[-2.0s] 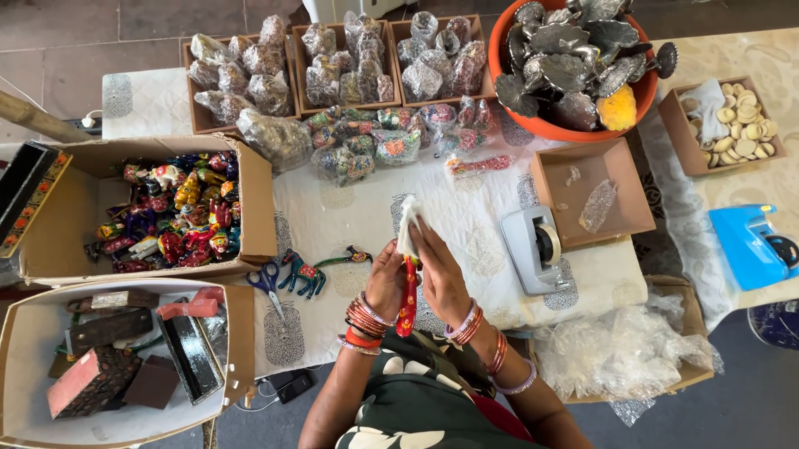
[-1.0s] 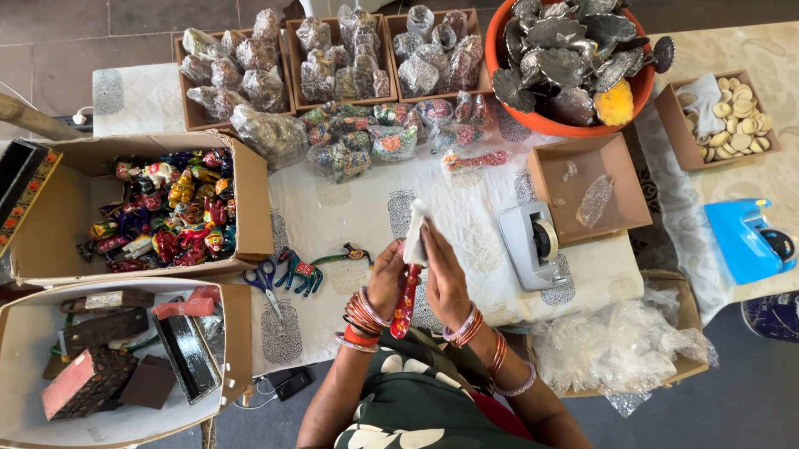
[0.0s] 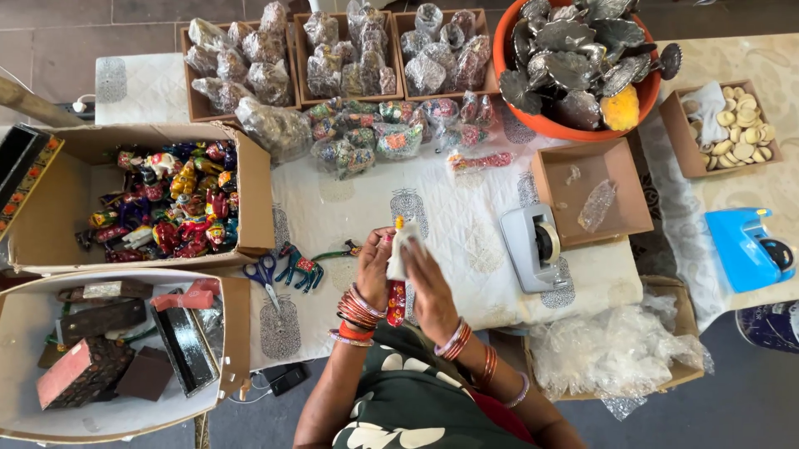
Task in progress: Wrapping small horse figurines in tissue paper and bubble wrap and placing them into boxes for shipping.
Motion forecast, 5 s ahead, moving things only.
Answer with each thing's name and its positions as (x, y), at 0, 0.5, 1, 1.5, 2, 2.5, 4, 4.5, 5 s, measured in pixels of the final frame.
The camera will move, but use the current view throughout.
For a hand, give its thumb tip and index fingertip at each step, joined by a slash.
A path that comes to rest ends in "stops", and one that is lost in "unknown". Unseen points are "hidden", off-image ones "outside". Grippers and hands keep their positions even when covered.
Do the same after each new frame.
red and yellow long-necked figurine: (397, 282) (414, 271) (399, 261) (413, 276) (421, 274) (411, 262) (397, 236) (398, 241) (390, 236)
white tissue paper: (401, 253) (416, 242) (412, 241) (418, 230) (421, 234) (420, 240) (404, 262) (408, 257) (403, 253)
left hand: (387, 238)/(395, 233) (412, 255)/(407, 227) (399, 251)/(396, 231) (416, 267)/(422, 247) (425, 270)/(433, 251) (411, 250)/(411, 232) (387, 240)/(396, 226) (392, 243)/(390, 228) (391, 245)/(382, 228)
right hand: (419, 285)/(401, 249) (436, 264)/(417, 233) (428, 265)/(418, 236) (440, 267)/(430, 232) (445, 263)/(430, 230) (430, 270)/(421, 236) (420, 279)/(404, 260) (418, 269)/(413, 242) (418, 278)/(401, 255)

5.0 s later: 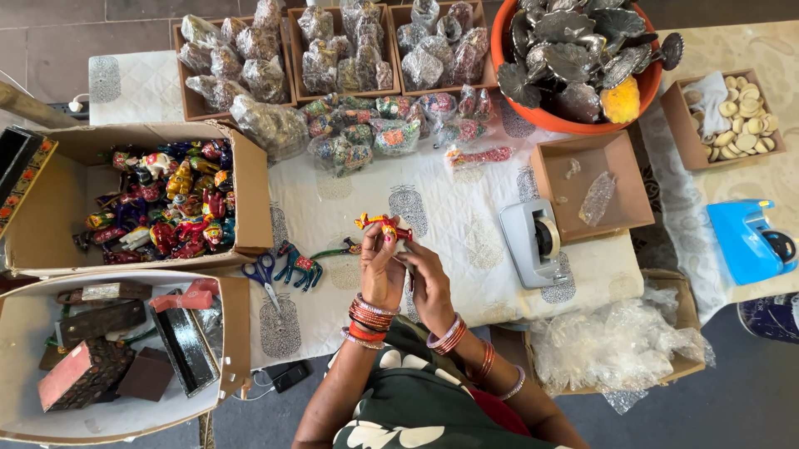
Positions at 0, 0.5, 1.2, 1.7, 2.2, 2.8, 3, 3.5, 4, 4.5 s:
red and yellow long-necked figurine: (390, 231) (385, 231) (374, 229) (375, 233) (377, 246) (411, 260) (407, 255) (409, 263) (410, 257) (416, 258)
white tissue paper: (402, 248) (399, 226) (403, 238) (409, 246) (405, 268) (415, 231) (414, 230) (413, 235) (414, 222) (413, 211)
left hand: (390, 240)/(381, 223) (385, 237)/(379, 221) (363, 229)/(369, 213) (353, 226)/(364, 211) (348, 230)/(360, 215) (403, 247)/(407, 230) (403, 248)/(406, 230) (403, 249)/(407, 232) (405, 251)/(410, 236) (413, 252)/(416, 236)
right hand: (417, 274)/(400, 250) (408, 270)/(398, 237) (411, 283)/(398, 255) (414, 289)/(401, 265) (424, 299)/(408, 280) (436, 260)/(414, 249) (438, 254)/(418, 243) (431, 261)/(414, 255) (432, 252)/(413, 238) (440, 248)/(422, 222)

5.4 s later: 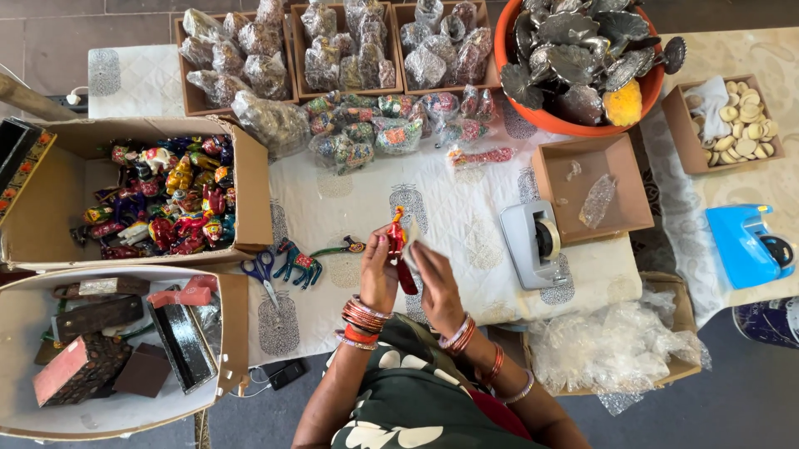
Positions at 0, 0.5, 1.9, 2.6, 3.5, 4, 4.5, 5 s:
red and yellow long-necked figurine: (398, 251) (400, 253) (391, 242) (395, 259) (410, 276) (372, 255) (376, 264) (364, 238)
white tissue paper: (413, 237) (409, 265) (397, 266) (403, 263) (412, 231) (425, 288) (450, 238) (456, 230)
left hand: (384, 238)/(393, 228) (389, 242)/(398, 233) (378, 233)/(390, 226) (375, 234)/(379, 230) (392, 248)/(398, 245) (342, 239)/(353, 235) (353, 248)/(363, 243) (353, 236)/(336, 229)
right hand: (425, 275)/(411, 248) (423, 291)/(406, 262) (419, 296)/(400, 273) (423, 293)/(399, 271) (431, 263)/(416, 237) (437, 307)/(413, 297) (440, 277)/(437, 256) (543, 355)/(554, 340)

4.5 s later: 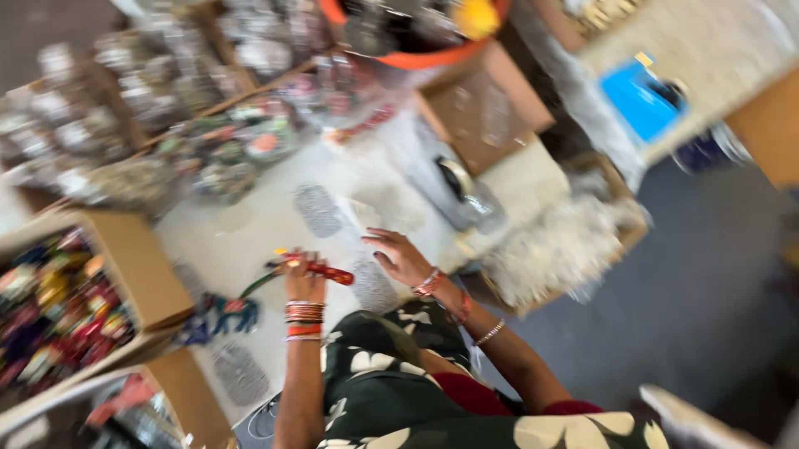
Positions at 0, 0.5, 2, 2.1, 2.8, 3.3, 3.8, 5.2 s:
red and yellow long-necked figurine: (315, 267) (288, 248) (324, 228) stops
clear bubble wrap sheet: hidden (522, 264) (535, 195) (539, 181) (510, 118) (483, 147) (400, 161) (347, 179)
left hand: (288, 259)/(296, 250) (281, 249)/(260, 249) (520, 224)/(509, 149) (537, 210)/(536, 147) (504, 93)/(500, 97) (463, 138)/(458, 135) (365, 179)/(345, 174) (274, 194)/(250, 186)
right hand: (375, 256)/(363, 238) (504, 280)/(508, 263) (549, 177)/(543, 168) (550, 176)/(545, 168) (547, 215)/(547, 208) (531, 166)/(551, 114) (420, 110)/(421, 121) (400, 107)/(431, 40)

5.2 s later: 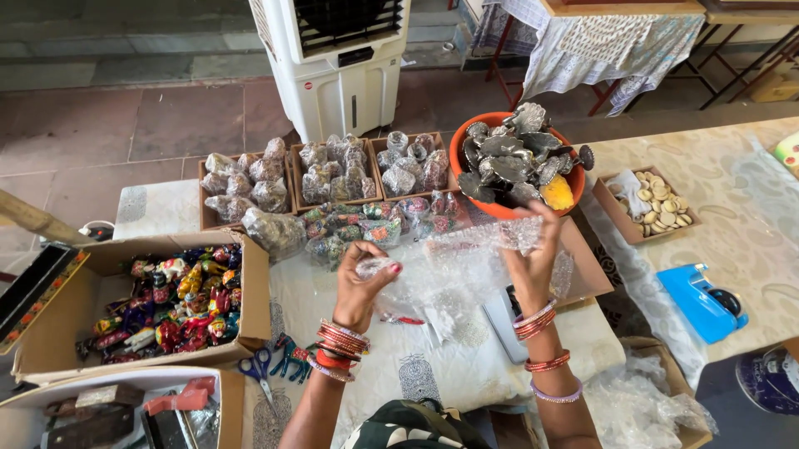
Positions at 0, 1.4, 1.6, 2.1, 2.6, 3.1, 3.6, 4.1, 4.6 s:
clear bubble wrap sheet: (452, 272) (437, 301) (437, 299) (437, 295) (436, 298) (442, 297) (440, 294) (418, 284) (403, 261)
left hand: (396, 266)/(380, 256) (399, 255)/(401, 249) (387, 251)/(393, 250) (384, 248)/(395, 249) (386, 244)/(413, 242) (415, 274)/(418, 274) (386, 268)/(387, 248) (368, 249)/(373, 234) (354, 185)/(356, 177)
right hand: (500, 237)/(532, 203) (445, 280)/(453, 271) (452, 280)/(457, 272) (460, 272)/(462, 269) (450, 275)/(453, 273) (447, 275)/(447, 263) (469, 252)/(472, 247) (447, 269)/(454, 247) (443, 331)/(435, 316)

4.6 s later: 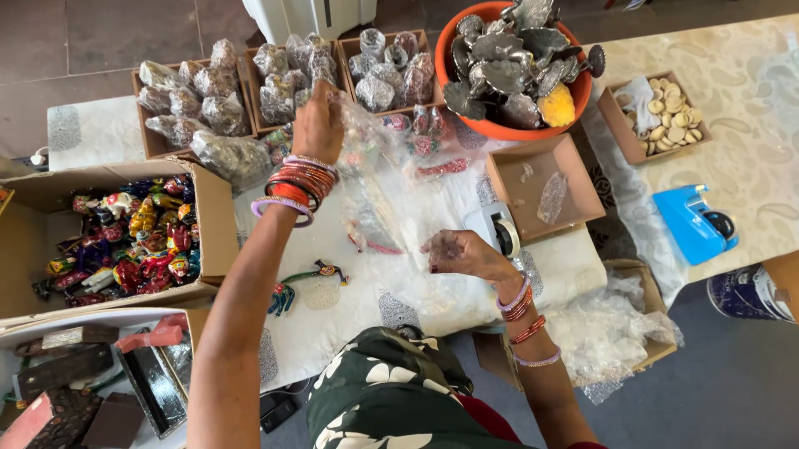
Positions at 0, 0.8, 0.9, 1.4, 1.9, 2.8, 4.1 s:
red and yellow long-necked figurine: (371, 244) (371, 244) (371, 244) (370, 244) (367, 238) (355, 258) (364, 277)
clear bubble wrap sheet: (390, 193) (425, 246) (441, 253) (452, 266) (436, 259) (423, 246) (418, 231)
left hand: (330, 104)/(333, 93) (358, 295)/(362, 289) (344, 270)/(344, 268) (370, 248)/(350, 244) (380, 226)/(374, 213) (396, 230)/(395, 206) (409, 248)/(405, 210)
right hand: (433, 268)/(425, 251) (452, 207)/(447, 201) (448, 208)/(442, 202) (424, 242)/(422, 237) (406, 234)/(394, 225) (393, 199)/(395, 186) (397, 173)/(393, 176)

